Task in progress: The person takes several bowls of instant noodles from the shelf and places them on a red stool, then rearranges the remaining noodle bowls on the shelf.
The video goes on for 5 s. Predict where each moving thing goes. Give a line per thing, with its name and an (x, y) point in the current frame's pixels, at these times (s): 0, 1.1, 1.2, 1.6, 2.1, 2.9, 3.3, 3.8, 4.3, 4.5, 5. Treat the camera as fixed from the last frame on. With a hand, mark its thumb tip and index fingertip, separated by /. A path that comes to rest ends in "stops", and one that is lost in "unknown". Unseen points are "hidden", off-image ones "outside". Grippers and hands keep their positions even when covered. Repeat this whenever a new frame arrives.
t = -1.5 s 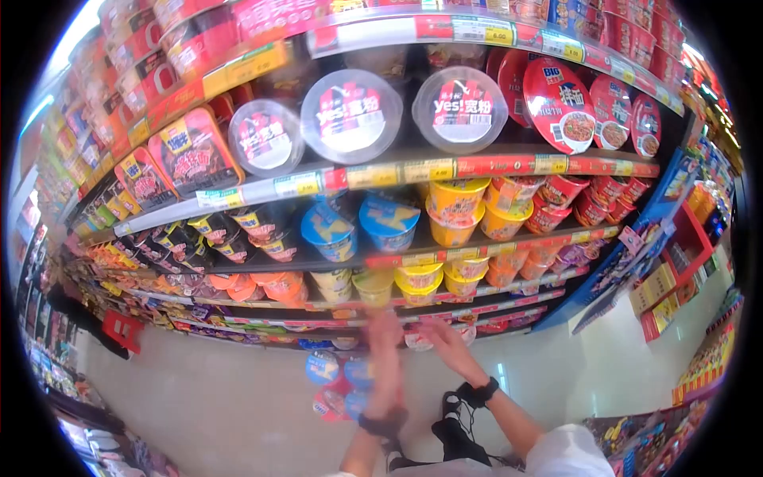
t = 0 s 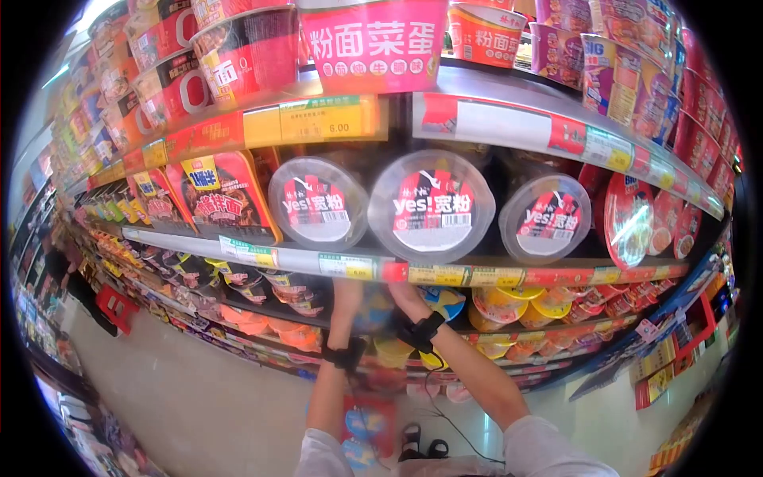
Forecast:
blue instant noodle bowl: hidden (395, 373) (389, 399) (351, 453) (318, 459) (313, 451) (317, 446) stops
left hand: (356, 263)/(359, 266) (358, 395)/(355, 367) (353, 419)/(346, 390) (320, 466)/(322, 446) (292, 462)/(292, 449) (295, 439)/(304, 436) (300, 430)/(310, 430) (305, 427)/(315, 428) (282, 431)/(290, 428) (284, 455)/(294, 454) outside
right hand: (381, 268)/(382, 266) (440, 399)/(438, 366) (431, 423)/(431, 393) outside/(389, 455) outside/(343, 467) (311, 464)/(324, 462) (314, 457)/(326, 457) (312, 456)/(327, 457) (321, 470)/(331, 468) outside/(348, 476) outside

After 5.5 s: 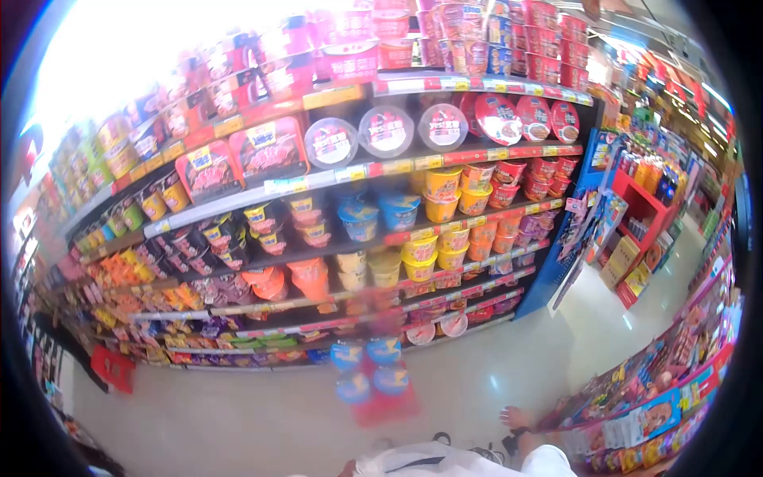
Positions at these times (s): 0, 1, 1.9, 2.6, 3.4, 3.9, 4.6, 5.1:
blue instant noodle bowl: (359, 219) (359, 219) (359, 219) (356, 219) (352, 219) (352, 231) (363, 271) (376, 317)
left hand: (356, 452)/(358, 453) (362, 435)/(363, 432) (338, 218)/(338, 221) (338, 212)/(347, 217) (338, 209)/(343, 213) (335, 226)/(338, 227) (344, 266)/(353, 272) (358, 314)/(364, 316)
right hand: (507, 408)/(503, 407) (493, 402)/(492, 405) (393, 212)/(386, 215) (372, 205)/(376, 211) (367, 203)/(373, 206) (367, 216)/(375, 219) (380, 256)/(380, 258) (392, 306)/(389, 308)

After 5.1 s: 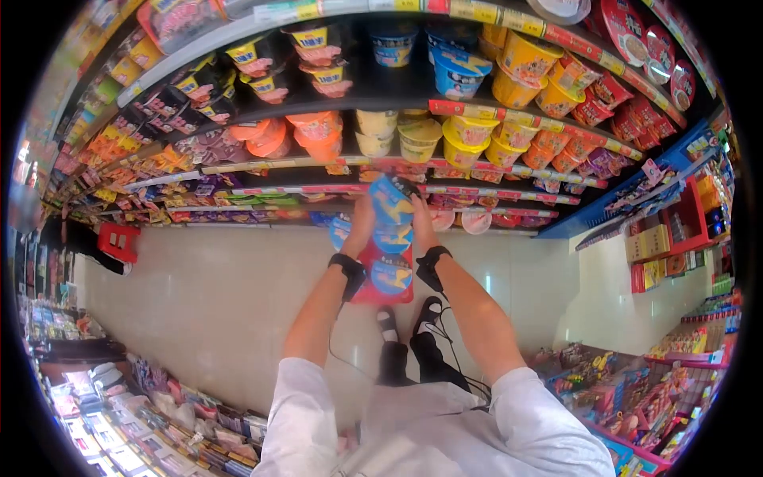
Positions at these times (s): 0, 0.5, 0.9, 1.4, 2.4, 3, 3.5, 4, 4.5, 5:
blue instant noodle bowl: (392, 200) (395, 228) stops
left hand: (369, 196)/(377, 198) (370, 227)/(376, 226) (369, 232)/(375, 229) (369, 231)/(372, 226) (384, 400)/(381, 396) (369, 292)/(373, 288) (429, 175)/(437, 161) (442, 63)/(430, 60) (448, 51)/(439, 54) (448, 50)/(436, 51)
right hand: (415, 195)/(411, 194) (415, 221)/(410, 214) (410, 221)/(406, 217) (413, 219)/(412, 212) (528, 336)/(523, 337) (509, 294)/(503, 295) (523, 169)/(518, 163) (490, 78)/(492, 71) (487, 61)/(486, 57) (488, 59)/(489, 51)

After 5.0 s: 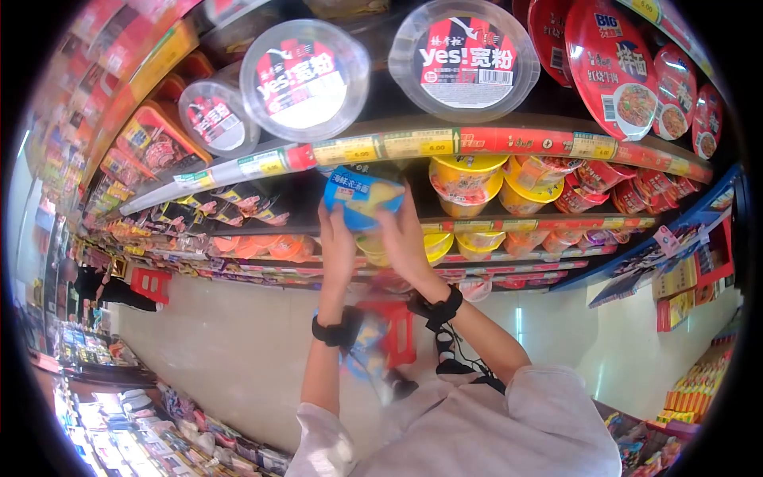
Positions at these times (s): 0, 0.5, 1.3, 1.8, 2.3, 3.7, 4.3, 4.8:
blue instant noodle bowl: (364, 194) (309, 267) (297, 324) (314, 319) stops
left hand: (335, 205)/(335, 195) (271, 291)/(273, 273) (273, 337)/(273, 323) (298, 331)/(297, 320) (305, 328)/(303, 318) (314, 339)/(317, 319) (375, 174)/(378, 171) (384, 167)/(383, 161)
right hand: (381, 208)/(398, 178) (305, 295)/(323, 265) (290, 343)/(307, 322) (310, 329)/(327, 316) (319, 328)/(335, 315) (334, 335)/(337, 318) (388, 166)/(390, 161) (394, 153)/(393, 147)

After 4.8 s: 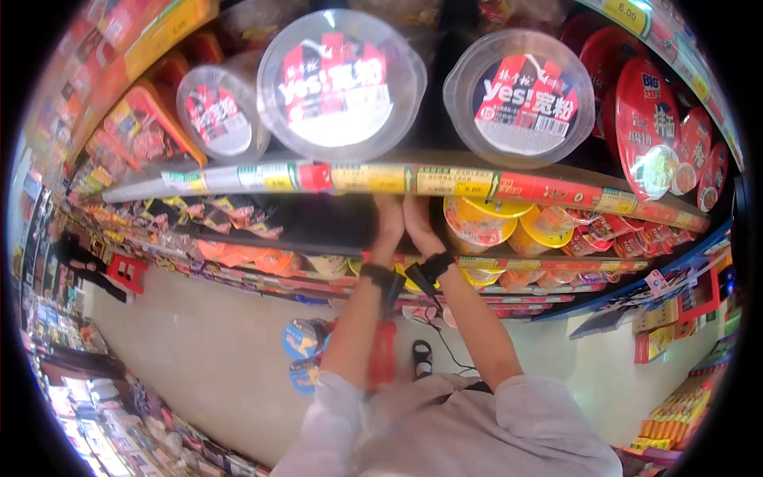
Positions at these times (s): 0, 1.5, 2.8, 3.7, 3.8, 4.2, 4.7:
blue instant noodle bowl: hidden (313, 400) (321, 420) (346, 417) (348, 410) (345, 391) (348, 384)
left hand: (392, 191)/(390, 184) (288, 425)/(284, 405) (292, 439)/(299, 427) (317, 435)/(319, 425) (318, 430)/(319, 419) (325, 415)/(323, 406) (333, 405)/(327, 397)
right hand: (406, 178)/(404, 171) (319, 432)/(338, 408) (324, 452)/(337, 429) (352, 438)/(364, 420) (355, 431)/(366, 413) (348, 415)/(361, 397) (349, 406)/(363, 389)

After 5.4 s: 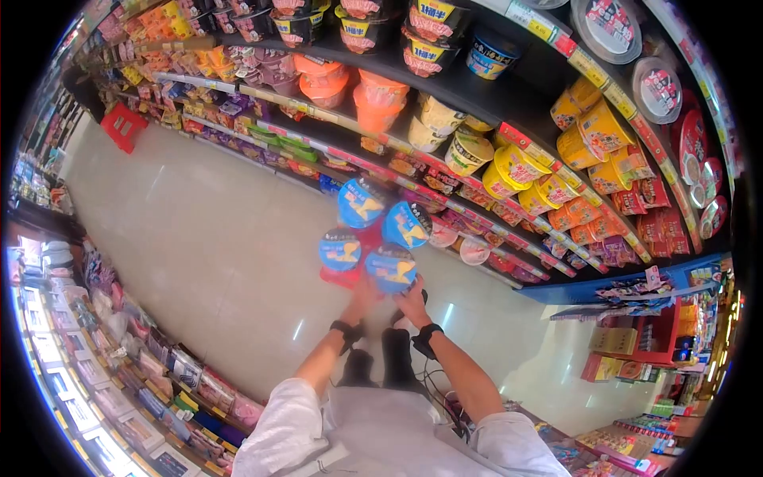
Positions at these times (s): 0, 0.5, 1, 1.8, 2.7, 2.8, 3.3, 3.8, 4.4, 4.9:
blue instant noodle bowl: (489, 56) (489, 56) (489, 56) hidden (506, 98) (473, 113) (334, 217) (330, 238) stops
left hand: (376, 279)/(372, 266) (399, 243)/(394, 226) (497, 89)/(487, 80) (458, 60)/(450, 59) (487, 98)/(466, 94) (452, 121)/(428, 114) (311, 241)/(303, 226) (312, 247)/(312, 237) (314, 249)/(315, 240) (316, 253)/(312, 241)
right hand: (393, 292)/(414, 270) (449, 266)/(463, 248) (532, 103)/(532, 94) (509, 67)/(505, 64) (529, 116)/(523, 95) (498, 135)/(495, 108) (355, 231)/(364, 210) (337, 247)/(361, 234) (344, 252)/(359, 243) (379, 258)/(380, 247)

